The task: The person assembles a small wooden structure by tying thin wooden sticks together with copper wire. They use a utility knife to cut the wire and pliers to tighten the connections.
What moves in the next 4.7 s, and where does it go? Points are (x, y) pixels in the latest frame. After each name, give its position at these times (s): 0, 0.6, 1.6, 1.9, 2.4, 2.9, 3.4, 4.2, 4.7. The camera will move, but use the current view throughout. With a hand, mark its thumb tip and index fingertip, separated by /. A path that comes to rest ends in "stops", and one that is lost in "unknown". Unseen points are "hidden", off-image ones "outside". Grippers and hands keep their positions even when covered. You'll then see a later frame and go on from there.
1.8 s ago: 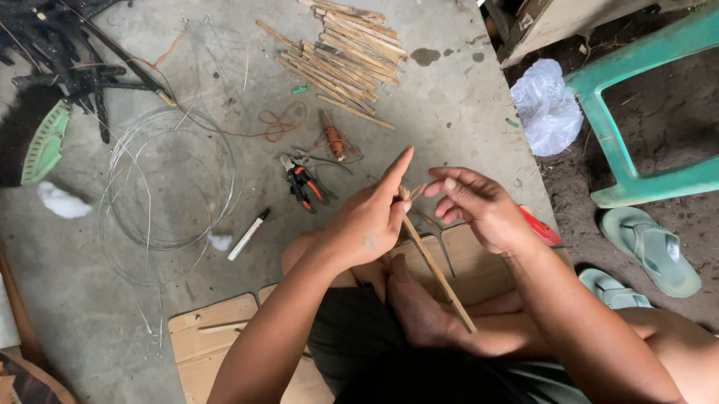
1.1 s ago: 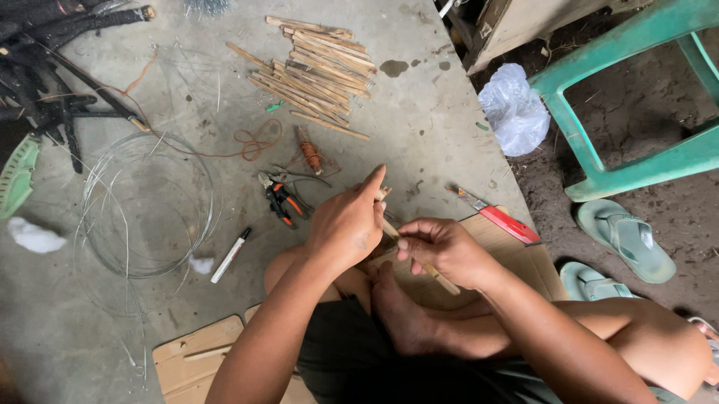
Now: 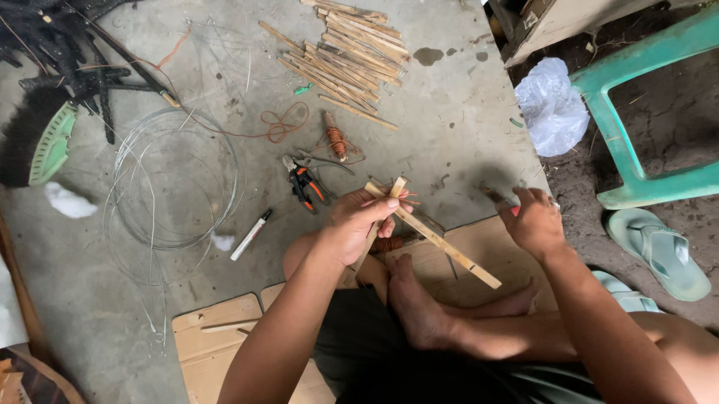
tied pair of crossed wooden sticks: (411, 222) (415, 221) (369, 211) (361, 202) (285, 189) (219, 233) (291, 196) (359, 179) (369, 182)
thin wooden stick: (433, 221) (433, 221) (433, 221) (433, 221) (433, 221) (398, 208) (468, 197) (457, 191) (411, 194)
red utility knife: (515, 210) (466, 242) (499, 209) (490, 230) stops
left hand: (393, 201)/(405, 196) (399, 200)/(414, 193) (344, 187)/(349, 185) (341, 182)/(347, 186) (251, 181)/(261, 174) (178, 237)/(190, 225) (265, 190)/(268, 176) (331, 177)/(335, 163) (342, 179)/(345, 162)
right hand: (498, 206)/(516, 185) (462, 232)/(455, 212) (491, 214)/(515, 200) (491, 192)/(482, 182) (425, 177)/(422, 166) (421, 221)/(426, 216) (484, 205)/(487, 205) (466, 212)/(460, 202) (418, 206)/(414, 202)

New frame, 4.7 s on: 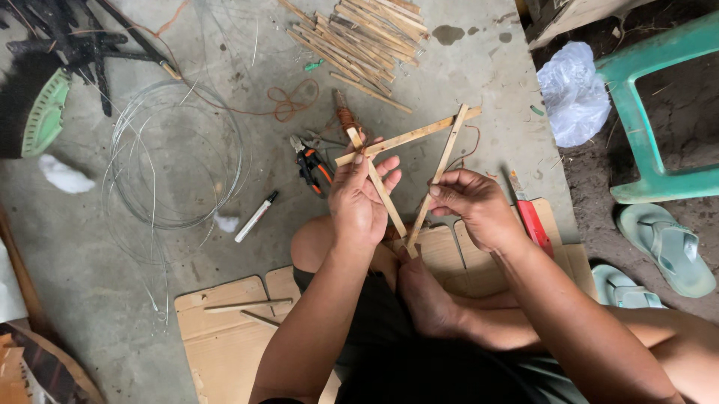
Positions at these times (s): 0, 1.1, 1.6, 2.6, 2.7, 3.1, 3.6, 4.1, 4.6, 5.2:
tied pair of crossed wooden sticks: (386, 162) (376, 158) (382, 168) (386, 228) (384, 228) (383, 230) (383, 239) (358, 233) (373, 242) (375, 246)
thin wooden stick: (438, 177) (435, 179) (454, 165) (416, 201) (413, 200) (411, 198) (407, 206) (390, 201) (395, 212) (389, 218)
left hand: (358, 157)/(362, 139) (348, 160)/(347, 138) (315, 183)/(342, 160) (386, 186)/(380, 160) (387, 186)/(388, 171) (381, 192)/(380, 165) (381, 184)/(385, 179) (321, 180)/(325, 167) (335, 194)/(339, 179) (360, 209)/(360, 185)
right hand: (437, 189)/(433, 185) (428, 195)/(429, 187) (450, 183)/(446, 175) (436, 221)/(424, 208) (435, 220)/(422, 206) (434, 219)/(421, 203) (429, 227)/(417, 210) (466, 217)/(450, 215) (450, 239)/(444, 228) (451, 243)/(445, 243)

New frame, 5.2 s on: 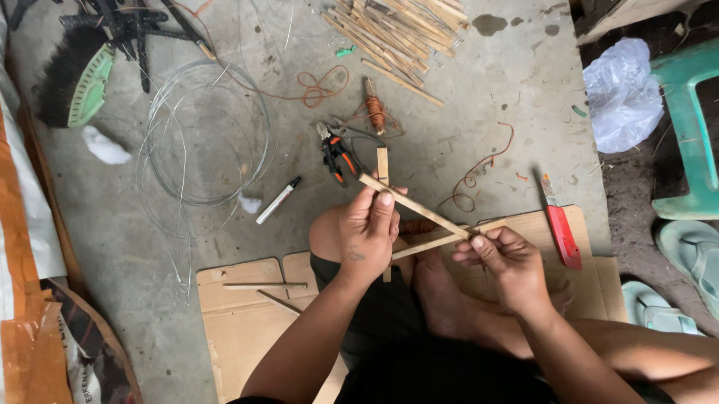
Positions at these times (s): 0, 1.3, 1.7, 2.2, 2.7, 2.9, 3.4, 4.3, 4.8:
tied pair of crossed wooden sticks: (400, 236) (402, 242) (403, 243) (402, 243) (393, 222) (392, 223) (391, 224) (384, 227) (377, 232)
thin wooden stick: (418, 209) (418, 212) (419, 211) (423, 207) (429, 185) (429, 191) (429, 194) stops
left hand: (388, 198)/(390, 173) (392, 198)/(398, 183) (393, 197)/(406, 193) (399, 193)/(408, 198) (408, 160)/(420, 156) (408, 166)/(421, 162) (412, 167)/(424, 163) (411, 178)/(418, 165) (410, 182)/(416, 185)
right hand: (479, 239)/(473, 239) (477, 242)/(470, 241) (474, 244)/(469, 243) (477, 238)/(473, 241) (465, 240)/(466, 227) (465, 248)/(463, 238) (468, 248)/(461, 243) (462, 251)/(456, 249) (457, 254)/(454, 251)

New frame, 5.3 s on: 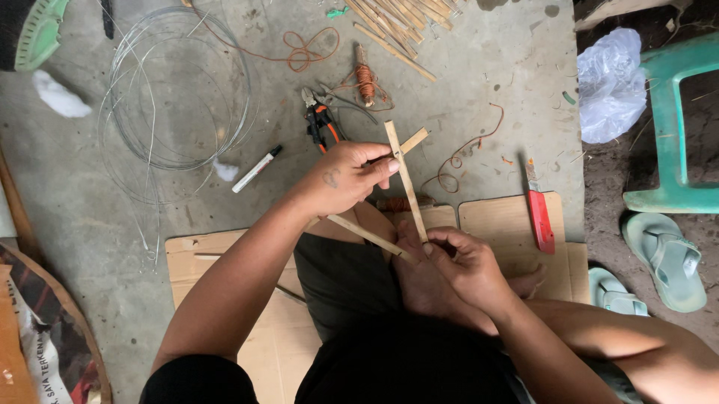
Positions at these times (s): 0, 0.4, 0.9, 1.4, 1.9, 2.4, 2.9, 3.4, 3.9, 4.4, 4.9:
tied pair of crossed wooden sticks: (355, 213) (356, 207) (362, 216) (362, 220) (359, 220) (361, 226) (352, 226) (358, 225) (342, 225) (355, 205) (360, 202)
thin wooden stick: (408, 186) (405, 187) (411, 197) (416, 202) (414, 203) (412, 232) (398, 240) (397, 239) (375, 222) (397, 210) (405, 215)
short piece of copper wire: (465, 149) (465, 149) (465, 149) (465, 149) (465, 149) (465, 149) (465, 149) (465, 149) (465, 149) (473, 160) (463, 200)
left hand: (395, 167)/(402, 164) (397, 156)/(407, 160) (405, 171)/(418, 171) (408, 179)/(421, 177) (407, 182)/(413, 183) (418, 209)/(414, 205) (421, 217)/(403, 221) (418, 218)/(413, 198) (382, 195)/(379, 188) (404, 189)/(403, 179) (422, 196)/(419, 184)
right hand: (428, 248)/(422, 237) (419, 248)/(414, 238) (416, 250)/(411, 240) (422, 245)/(413, 237) (424, 246)/(414, 235) (449, 216)/(441, 196) (427, 205)/(428, 210) (423, 207)/(422, 196) (519, 141)/(514, 141) (497, 127)/(504, 125) (459, 195)/(450, 184)

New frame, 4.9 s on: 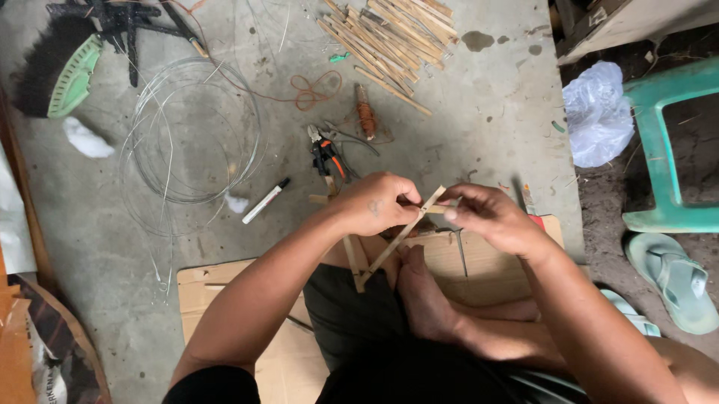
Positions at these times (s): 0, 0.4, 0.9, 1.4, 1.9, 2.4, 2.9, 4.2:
tied pair of crossed wooden sticks: (359, 224) (351, 236) (372, 214) (372, 217) (364, 204) (363, 195) (357, 192) (370, 182)
thin wooden stick: (402, 235) (390, 258) (406, 252) (414, 260) (413, 243) (412, 230) (413, 219) (429, 217)
short piece of copper wire: (447, 213) (438, 259) (437, 261) (439, 256) (447, 244) (448, 235) (454, 222) (477, 229)
left hand: (415, 216)/(413, 206) (410, 238)/(406, 210) (415, 244)/(417, 245) (431, 250)/(435, 245) (425, 230)/(429, 232) (424, 219)/(424, 212) (428, 211)/(423, 201) (441, 209)/(437, 202)
right hand: (450, 214)/(442, 204) (420, 231)/(420, 236) (431, 237)/(430, 242) (440, 245)/(436, 247) (446, 221)/(437, 236) (441, 211)/(434, 221) (440, 200)/(444, 212) (474, 243)/(462, 231)

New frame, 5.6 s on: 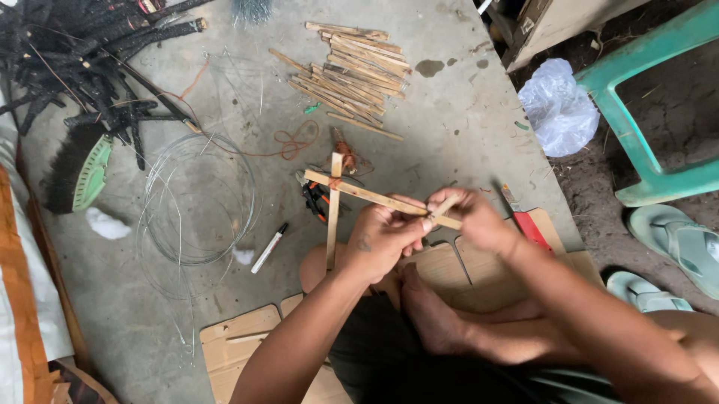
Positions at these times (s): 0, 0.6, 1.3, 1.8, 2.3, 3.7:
tied pair of crossed wooden sticks: (357, 198) (350, 175) (401, 143) (429, 97) (404, 104) (427, 114)
thin wooden stick: (418, 228) (404, 202) (454, 197) (468, 153) (446, 154) (464, 172)
short piece of copper wire: (431, 217) (420, 212) (465, 191) (485, 151) (463, 156) (474, 173)
left hand: (427, 223)/(425, 213) (415, 197)/(412, 188) (459, 197)/(463, 188) (484, 150)/(485, 141) (465, 145)/(463, 140) (470, 176)/(472, 170)
right hand: (432, 217)/(427, 209) (431, 244)/(425, 238) (463, 166)/(458, 166) (470, 160)/(474, 168) (459, 168)/(451, 163) (485, 146)/(482, 149)

